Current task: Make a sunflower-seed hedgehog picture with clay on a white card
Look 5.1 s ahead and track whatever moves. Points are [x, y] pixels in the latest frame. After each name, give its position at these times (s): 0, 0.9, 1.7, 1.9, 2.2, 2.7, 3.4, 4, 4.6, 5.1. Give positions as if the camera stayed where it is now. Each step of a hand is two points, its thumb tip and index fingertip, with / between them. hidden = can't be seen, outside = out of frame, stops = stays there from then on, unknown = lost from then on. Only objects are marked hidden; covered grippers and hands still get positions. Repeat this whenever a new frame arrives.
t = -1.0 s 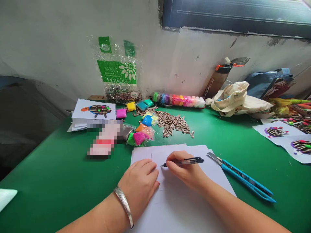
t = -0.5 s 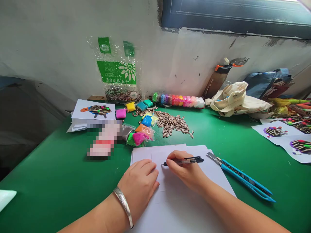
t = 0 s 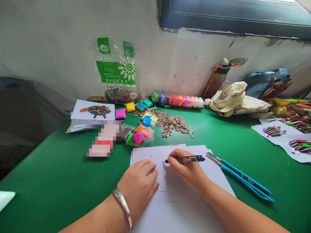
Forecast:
black pen: [185, 159] [191, 154] [193, 149] [191, 149] [189, 146] [188, 151] [189, 150] [193, 151] [203, 155] [206, 155]
left hand: [155, 179]/[159, 178] [155, 179]/[159, 178] [172, 193]/[169, 160] [169, 191]/[165, 155] [168, 183]/[163, 152] [169, 183]/[162, 152] stops
right hand: [171, 158]/[171, 164] [177, 153]/[179, 160] [179, 144]/[174, 150] [176, 146]/[173, 147] [175, 145]/[175, 148] [174, 150]/[175, 155] [176, 148]/[178, 155] [180, 149]/[183, 156] [189, 152]/[190, 158] [193, 154]/[194, 159]

